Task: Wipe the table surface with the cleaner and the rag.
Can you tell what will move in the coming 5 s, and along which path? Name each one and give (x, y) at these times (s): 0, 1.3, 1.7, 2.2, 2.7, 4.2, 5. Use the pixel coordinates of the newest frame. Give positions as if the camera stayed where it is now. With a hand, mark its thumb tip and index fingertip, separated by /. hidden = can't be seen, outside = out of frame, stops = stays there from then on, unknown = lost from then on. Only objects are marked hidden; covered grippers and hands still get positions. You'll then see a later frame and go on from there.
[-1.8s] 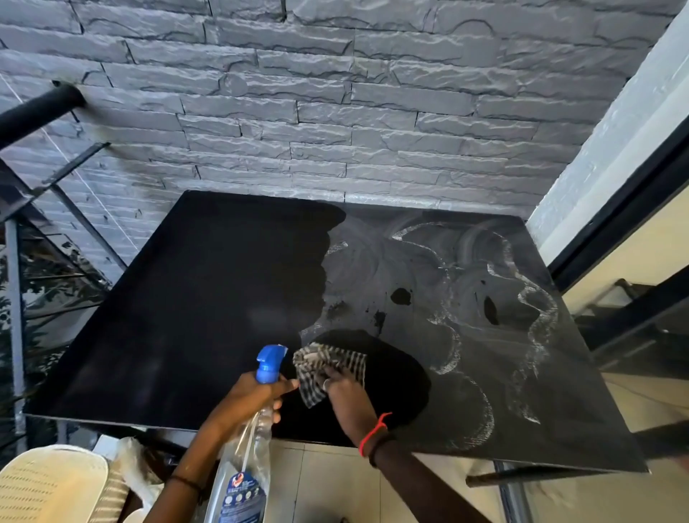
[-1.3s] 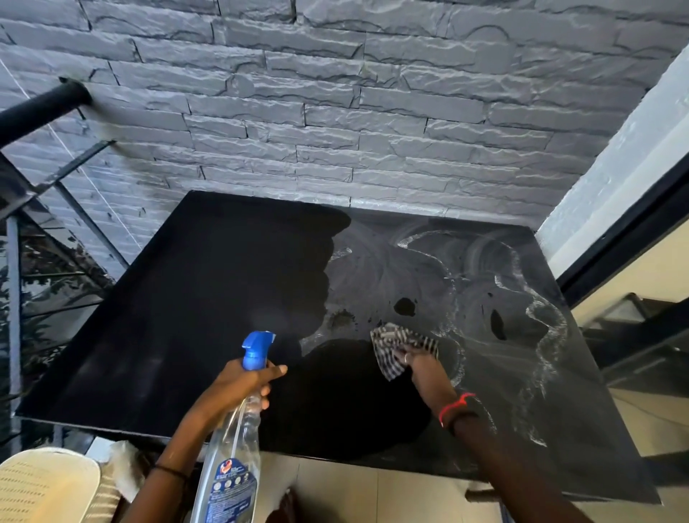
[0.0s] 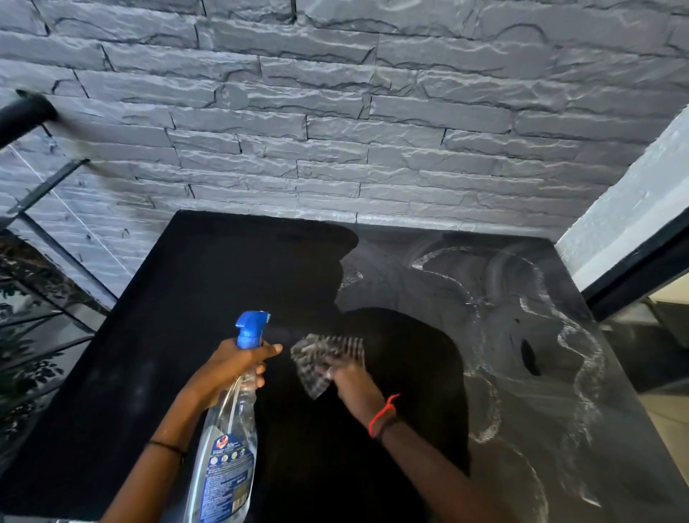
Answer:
clear spray bottle with blue nozzle: (231, 423) (259, 371) (293, 336) (317, 296) (364, 306) (299, 324) (273, 290)
black and white checkered rag: (326, 361) (379, 376) (406, 312) (407, 312) (408, 312) (388, 306) (358, 280)
left hand: (283, 350)/(269, 352) (309, 310)/(299, 312) (338, 287)/(327, 290) (356, 249)/(347, 249) (411, 260)/(397, 259) (328, 266)/(318, 270) (304, 241)/(296, 244)
right hand: (332, 379)/(317, 374) (405, 412)/(372, 390) (409, 321)/(397, 314) (413, 332)/(397, 312) (414, 327)/(396, 311) (408, 323)/(384, 317) (376, 296)/(352, 281)

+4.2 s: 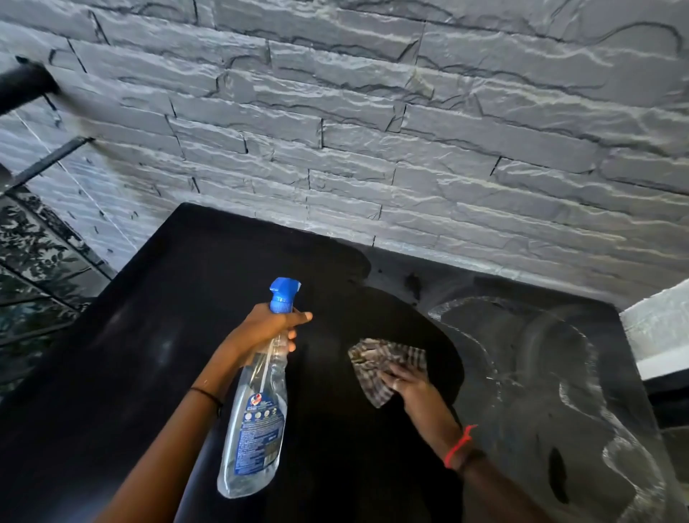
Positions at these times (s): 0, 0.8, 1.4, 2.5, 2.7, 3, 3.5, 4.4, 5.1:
clear spray bottle with blue nozzle: (261, 390) (242, 335) (226, 322) (241, 333) (253, 333) (265, 336) (272, 367) outside outside
black and white checkered rag: (385, 368) (358, 324) (314, 247) (457, 281) (429, 285) (406, 358) (413, 352) outside outside
left hand: (312, 318)/(300, 320) (293, 276)/(283, 278) (276, 268)/(266, 271) (294, 280)/(286, 282) (308, 281)/(298, 283) (321, 283)/(312, 285) (334, 310)/(326, 312) (342, 506)/(318, 508) outside
right hand: (406, 397)/(379, 379) (375, 348)/(351, 324) (314, 258)/(304, 249) (454, 290)/(448, 269) (425, 293)/(418, 283) (401, 378)/(388, 346) (413, 372)/(397, 357) outside outside

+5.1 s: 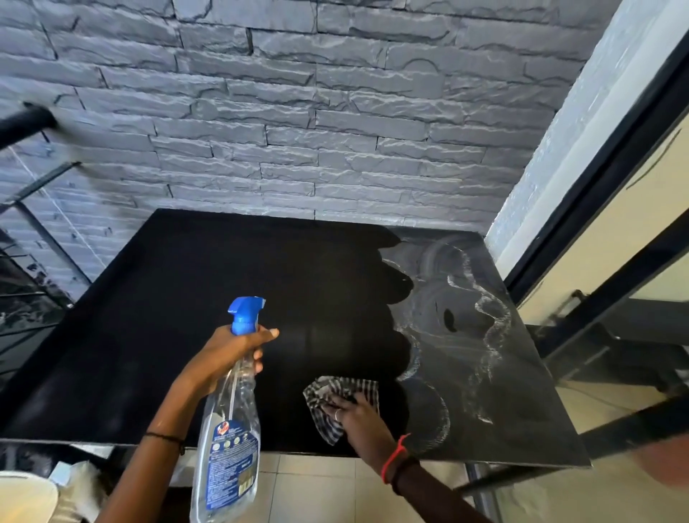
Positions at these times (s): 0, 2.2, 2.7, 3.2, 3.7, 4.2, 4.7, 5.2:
clear spray bottle with blue nozzle: (233, 415) (405, 491) (383, 468) (381, 432) (375, 422) (378, 382) (375, 357) (364, 325)
black and white checkered rag: (339, 404) (493, 436) (501, 390) (526, 438) (452, 370) (517, 405) (429, 359) (528, 350)
left hand: (279, 334)/(268, 338) (477, 444)/(465, 444) (436, 409)/(423, 408) (425, 369)/(411, 370) (414, 356)/(401, 359) (416, 322)/(404, 324) (411, 302)/(400, 305) (400, 280)/(390, 283)
right hand: (349, 429)/(325, 432) (488, 474)/(476, 436) (503, 401)/(484, 392) (520, 488)/(511, 440) (453, 379)/(435, 371) (525, 442)/(503, 402) (431, 372)/(418, 374) (531, 360)/(521, 342)

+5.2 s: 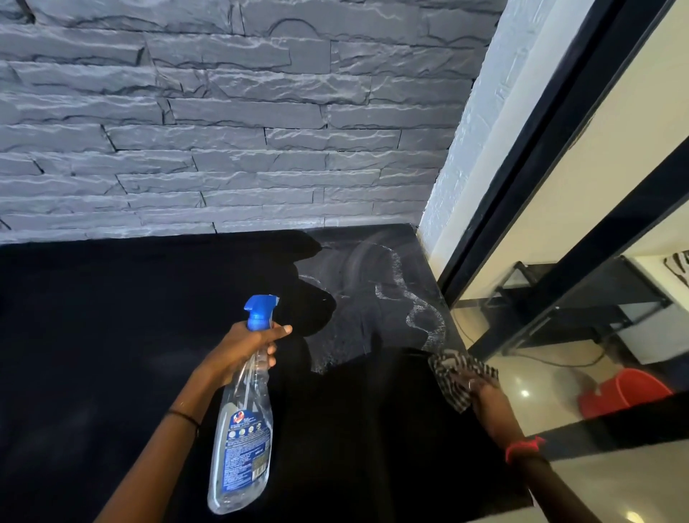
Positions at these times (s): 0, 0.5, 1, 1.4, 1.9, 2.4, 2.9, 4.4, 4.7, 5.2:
clear spray bottle with blue nozzle: (244, 405) (250, 391) (262, 410) (285, 394) (370, 359) (324, 392) (279, 400) (277, 374) (276, 373) (270, 346)
black and white checkered rag: (461, 377) (335, 410) (438, 355) (438, 348) (440, 350) (446, 329) (319, 348) (422, 287) (340, 315) (413, 309)
left hand: (292, 331)/(283, 334) (300, 322)/(290, 325) (316, 348)/(303, 349) (338, 333)/(325, 334) (432, 309)/(416, 310) (370, 329)/(359, 329) (310, 324)/(299, 330) (301, 302)/(291, 307) (297, 297)/(287, 304) (298, 277)/(287, 283)
right hand: (464, 389)/(453, 368) (333, 442)/(325, 456) (449, 373)/(433, 354) (448, 369)/(432, 348) (443, 374)/(427, 349) (452, 345)/(437, 329) (326, 362)/(311, 361) (436, 297)/(415, 288) (347, 321)/(333, 322) (416, 322)/(403, 319)

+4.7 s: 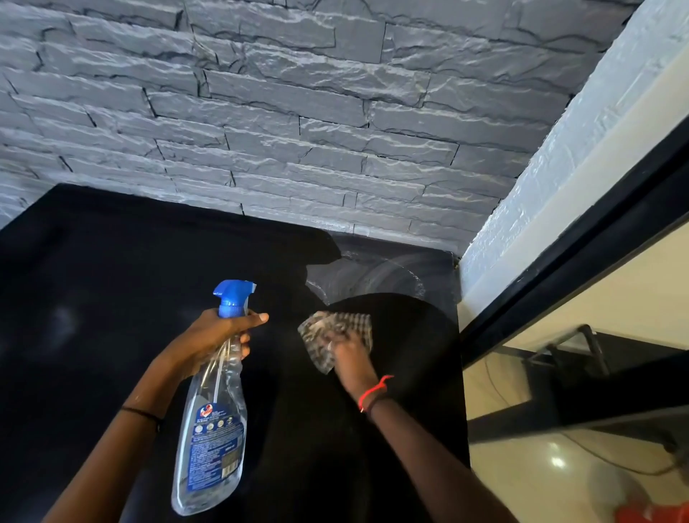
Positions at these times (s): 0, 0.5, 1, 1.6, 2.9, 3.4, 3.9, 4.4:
clear spray bottle with blue nozzle: (215, 399) (221, 365) (201, 338) (246, 319) (307, 314) (338, 314) (265, 288) (232, 246)
black and white checkered rag: (334, 339) (416, 358) (298, 320) (421, 343) (427, 327) (432, 319) (391, 263) (292, 301)
left hand: (268, 319)/(258, 322) (278, 294)/(267, 297) (264, 281)/(254, 282) (304, 274)/(294, 273) (376, 280)/(361, 275) (408, 280)/(394, 279) (317, 245)/(308, 245) (269, 195)/(264, 204)
right hand: (337, 348)/(325, 343) (414, 376)/(402, 365) (290, 327)/(283, 324) (430, 356)/(418, 339) (425, 341)/(416, 321) (432, 328)/(423, 313) (387, 271)/(383, 260) (288, 313)/(278, 308)

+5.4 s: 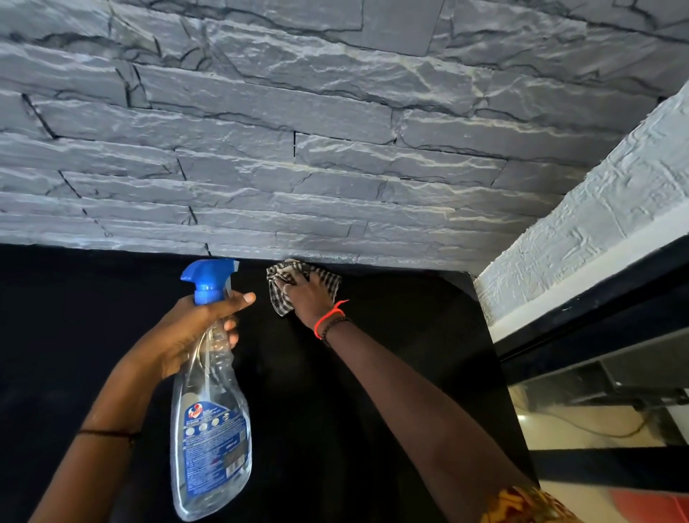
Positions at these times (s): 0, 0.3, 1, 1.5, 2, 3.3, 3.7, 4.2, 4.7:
clear spray bottle with blue nozzle: (210, 393) (205, 396) (254, 410) (268, 440) (264, 436) (270, 493) outside outside outside
black and white checkered rag: (301, 286) (356, 282) (430, 312) (450, 466) (448, 296) (508, 468) outside outside outside
left hand: (257, 304)/(246, 302) (249, 308)/(239, 310) (307, 324)/(291, 320) (331, 351)/(312, 341) (332, 351)/(314, 343) (341, 385)/(325, 382) (367, 433)/(344, 431) outside outside
right hand: (299, 291)/(280, 277) (352, 285)/(340, 275) (431, 328)/(418, 321) (439, 500)/(425, 449) (450, 304)/(437, 283) (491, 488)/(488, 453) outside outside outside

